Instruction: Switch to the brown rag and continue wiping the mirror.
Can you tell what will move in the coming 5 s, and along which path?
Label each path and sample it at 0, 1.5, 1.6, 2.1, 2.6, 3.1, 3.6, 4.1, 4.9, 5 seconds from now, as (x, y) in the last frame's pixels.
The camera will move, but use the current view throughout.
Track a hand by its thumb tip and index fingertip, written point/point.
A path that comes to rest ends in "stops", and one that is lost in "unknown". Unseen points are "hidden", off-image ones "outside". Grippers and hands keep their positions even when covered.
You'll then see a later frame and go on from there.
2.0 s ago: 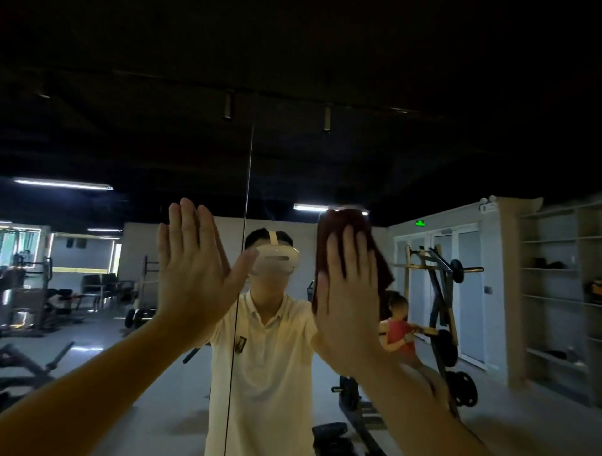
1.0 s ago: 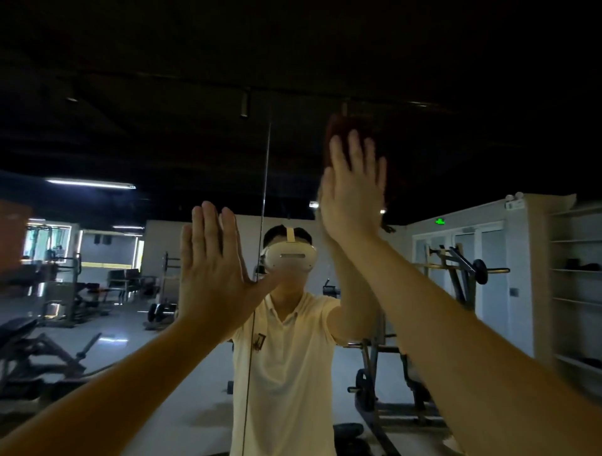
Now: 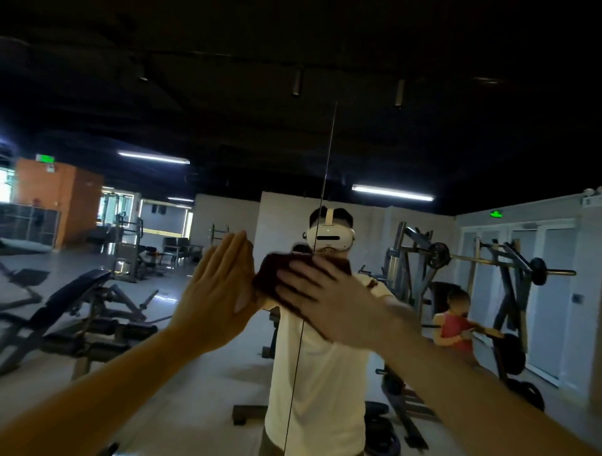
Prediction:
dark brown rag: (299, 277) (283, 411) (278, 449) (310, 280) (220, 377) (245, 282) (256, 261) (213, 313) (260, 218) (297, 193)
left hand: (266, 291)/(246, 242) (239, 394)/(222, 351) (236, 396)/(221, 353) (214, 389)/(215, 340) (180, 319)/(163, 268) (181, 314)/(163, 266) (183, 316)/(163, 267) (171, 322)/(159, 273) (155, 227)/(151, 188) (155, 227)/(151, 188)
right hand: (309, 303)/(284, 280) (276, 447)/(259, 416) outside (300, 304)/(299, 269) (223, 398)/(205, 373) (219, 300)/(234, 268) (238, 283)/(257, 247) (216, 336)/(212, 298) (259, 252)/(257, 210) (284, 215)/(298, 179)

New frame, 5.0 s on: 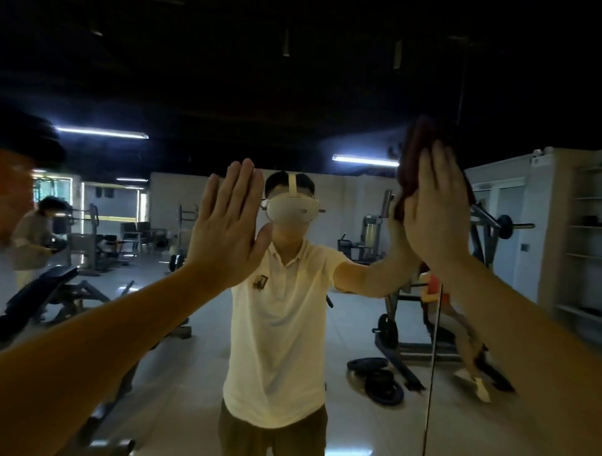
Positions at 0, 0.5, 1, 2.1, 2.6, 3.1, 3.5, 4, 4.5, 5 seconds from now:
dark brown rag: (428, 169) (374, 159) (315, 147) (422, 125) (382, 111) (358, 125) (294, 228) (310, 167) (352, 216) (234, 249)
left hand: (271, 219)/(253, 173) (270, 219)/(252, 172) (269, 218)/(251, 172) (268, 187)/(248, 137) (267, 186)/(248, 138) (266, 187)/(247, 139) (246, 185)/(246, 144) (191, 236)/(170, 191) stops
right hand: (410, 194)/(428, 153) (369, 195)/(367, 149) (290, 171)/(296, 138) (432, 100)/(445, 95) (381, 91)/(397, 78) (348, 113)/(363, 94) (275, 231)/(278, 210) (282, 161)/(295, 152) (348, 201)/(356, 202) (205, 240)/(218, 236)

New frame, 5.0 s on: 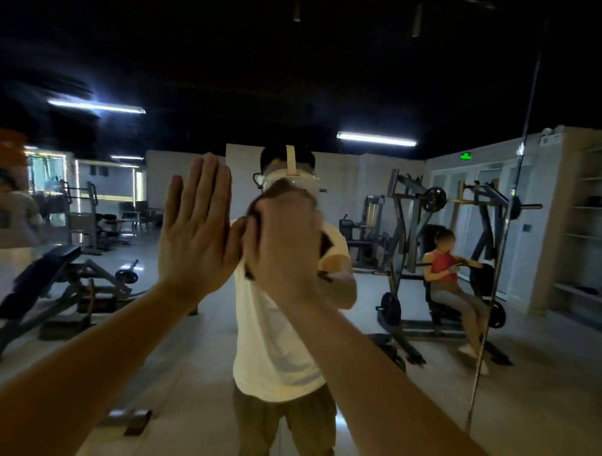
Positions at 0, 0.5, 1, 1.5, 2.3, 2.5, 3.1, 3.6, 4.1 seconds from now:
dark brown rag: (285, 226) (447, 271) (304, 316) (315, 344) (283, 408) (270, 423) (333, 419) (335, 380) (172, 384)
left hand: (239, 216)/(218, 166) (240, 277)/(215, 233) (240, 286)/(215, 241) (241, 284)/(215, 242) (259, 375)/(218, 311) (258, 376)/(217, 311) (257, 374)/(217, 310) (131, 357)/(120, 304) (98, 342)/(76, 289)
right hand: (256, 216)/(267, 211) (446, 270)/(461, 254) (291, 342)/(292, 322) (296, 359)/(310, 338) (265, 421)/(272, 409) (258, 445)/(261, 429) (316, 430)/(326, 414) (331, 397)/(344, 375) (163, 404)/(168, 380)

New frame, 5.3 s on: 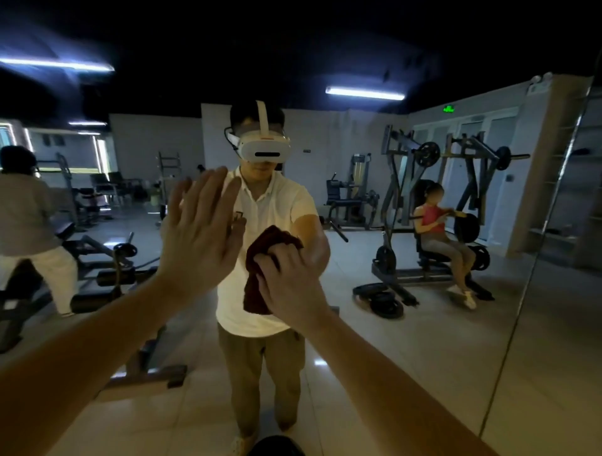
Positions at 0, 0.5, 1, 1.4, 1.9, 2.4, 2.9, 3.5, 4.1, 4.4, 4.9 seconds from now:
dark brown rag: (270, 266) (343, 176) (414, 145) (277, 155) (371, 135) (381, 101) (371, 30) (355, 14) (315, 24) (283, 162) (268, 46)
left hand: (240, 217)/(229, 176) (245, 184)/(223, 132) (242, 182)/(224, 132) (244, 183)/(225, 133) (270, 123)/(240, 58) (269, 124)/(237, 59) (267, 125)/(238, 60) (267, 125)/(237, 60) (258, 121)/(238, 62) (250, 111)/(239, 66) (230, 123)/(226, 75)
right hand: (262, 271)/(264, 257) (350, 164)/(360, 158) (428, 126)/(437, 122) (270, 148)/(277, 133) (379, 120)/(391, 112) (388, 83)/(401, 73) (379, 3)/outside outside outside (262, 159)/(269, 146) (256, 28)/(270, 6)

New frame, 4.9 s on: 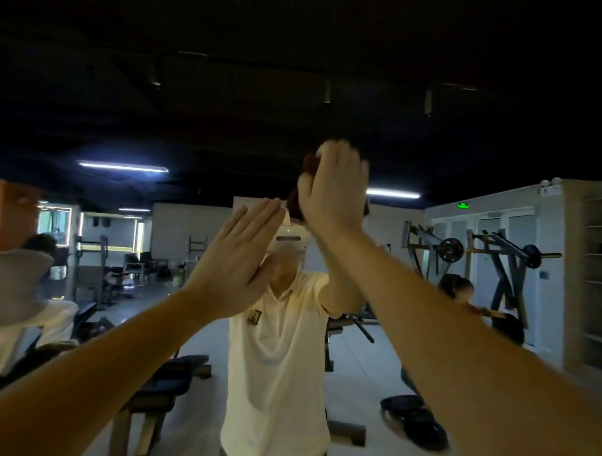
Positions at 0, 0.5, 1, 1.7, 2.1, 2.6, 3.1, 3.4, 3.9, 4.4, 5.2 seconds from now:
dark brown rag: (315, 186) (297, 166) (329, 257) (213, 289) (387, 304) (342, 309) (291, 353) (411, 357) (236, 379) (254, 399) (170, 452)
left hand: (277, 250)/(278, 209) (242, 290)/(216, 236) (235, 311)/(208, 250) (181, 332)/(174, 280) (244, 347)/(201, 298) (227, 351)/(201, 302) (229, 396)/(203, 341) (263, 387)/(212, 336) (197, 406)/(195, 343) (165, 424)/(155, 368) outside/(122, 406)
right hand: (306, 174)/(319, 159) (292, 144)/(305, 130) (319, 262)/(324, 248) (200, 309)/(198, 283) (383, 330)/(384, 290) (317, 329)/(343, 293) (281, 383)/(274, 344) (398, 379)/(406, 343) (208, 412)/(213, 369) (244, 431)/(238, 391) outside

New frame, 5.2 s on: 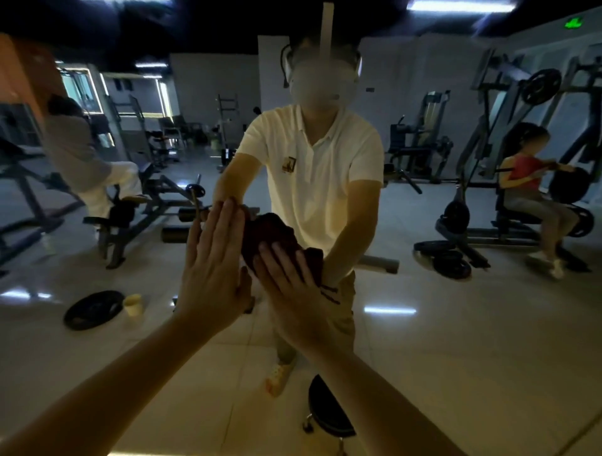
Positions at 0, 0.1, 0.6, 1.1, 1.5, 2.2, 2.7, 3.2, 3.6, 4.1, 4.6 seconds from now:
dark brown rag: (279, 249) (294, 252) (374, 226) (281, 250) (331, 232) (418, 75) outside outside outside outside outside
left hand: (244, 259)/(234, 209) (231, 256)/(214, 205) (247, 245)/(206, 195) (244, 246)/(207, 196) (244, 246)/(207, 196) (230, 160)/(192, 91) (204, 122)/(164, 47) (86, 46)/outside (87, 49)/outside (87, 50)/outside (138, 18)/outside
right hand: (269, 281)/(257, 252) (295, 280)/(280, 255) (350, 248)/(374, 222) (276, 281)/(263, 250) (318, 259)/(319, 225) (387, 115)/(409, 49) outside outside outside outside outside

